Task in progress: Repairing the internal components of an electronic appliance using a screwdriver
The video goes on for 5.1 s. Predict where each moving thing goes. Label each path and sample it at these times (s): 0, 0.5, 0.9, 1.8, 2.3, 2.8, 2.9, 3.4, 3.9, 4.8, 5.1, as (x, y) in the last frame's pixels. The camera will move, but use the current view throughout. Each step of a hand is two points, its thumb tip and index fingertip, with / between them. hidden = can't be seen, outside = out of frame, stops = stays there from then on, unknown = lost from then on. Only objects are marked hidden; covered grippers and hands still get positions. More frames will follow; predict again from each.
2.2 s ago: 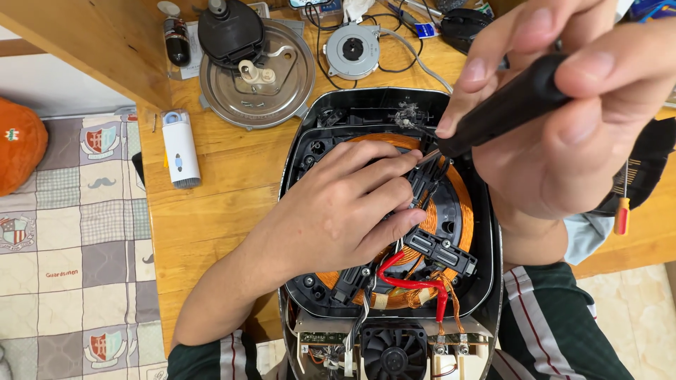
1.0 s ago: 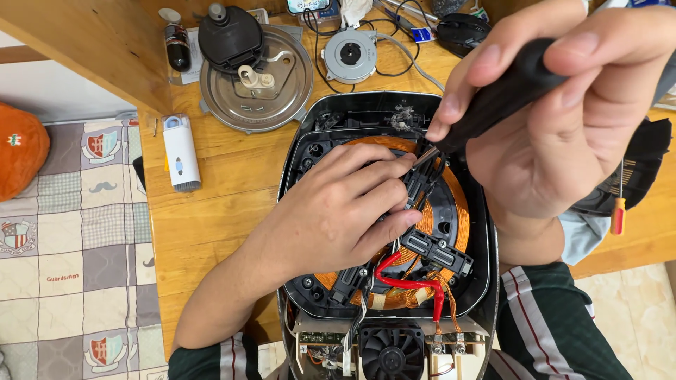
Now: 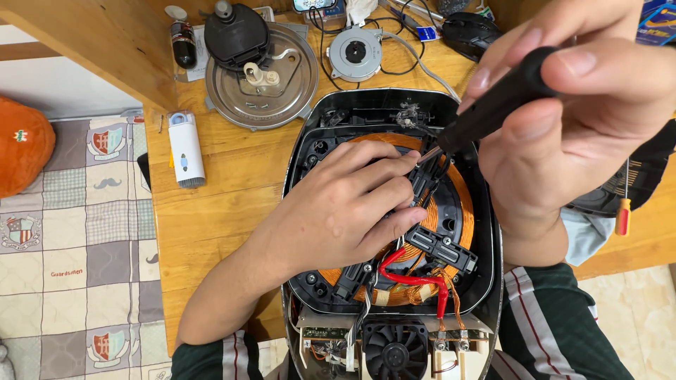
right hand: (544, 104)/(566, 67) (584, 84)/(572, 57) (562, 98)/(571, 66) (569, 104)/(576, 66) (542, 107)/(572, 64) (562, 96)/(567, 57) (564, 88)/(571, 56) (551, 90)/(566, 50) (552, 99)/(582, 47) (560, 105)/(582, 62) (588, 97)/(577, 54)

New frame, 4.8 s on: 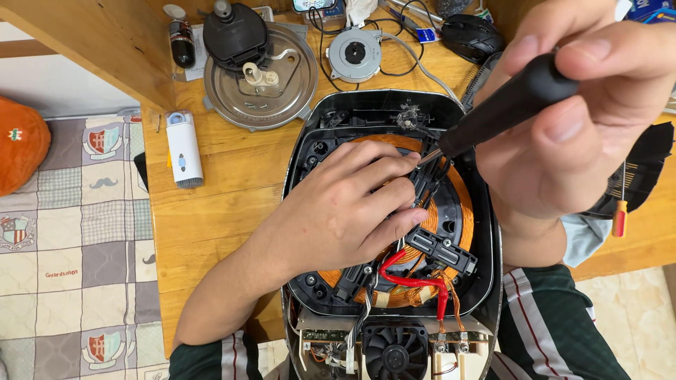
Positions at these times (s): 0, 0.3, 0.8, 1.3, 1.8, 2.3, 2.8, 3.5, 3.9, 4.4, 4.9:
right hand: (561, 108)/(583, 65) (589, 100)/(577, 57) (554, 105)/(583, 51) (544, 103)/(575, 49) (552, 110)/(584, 57) (555, 107)/(584, 55) (546, 107)/(570, 58) (546, 106)/(569, 58) (552, 112)/(574, 64) (550, 115)/(567, 67) (547, 112)/(561, 66)

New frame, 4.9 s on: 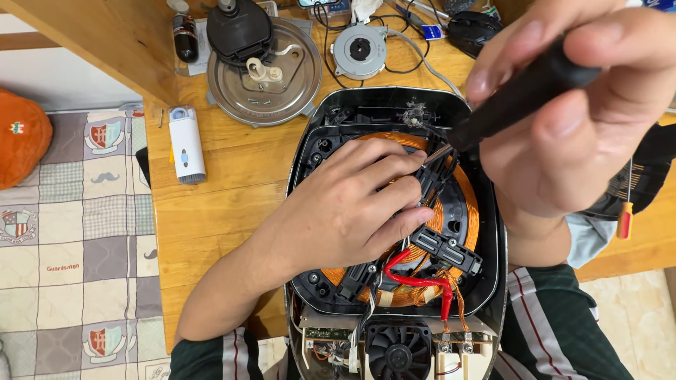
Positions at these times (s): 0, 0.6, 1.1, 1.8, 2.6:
right hand: (567, 108)/(583, 61) (573, 115)/(589, 67) (588, 84)/(587, 60) (571, 110)/(585, 69) (574, 103)/(587, 66)

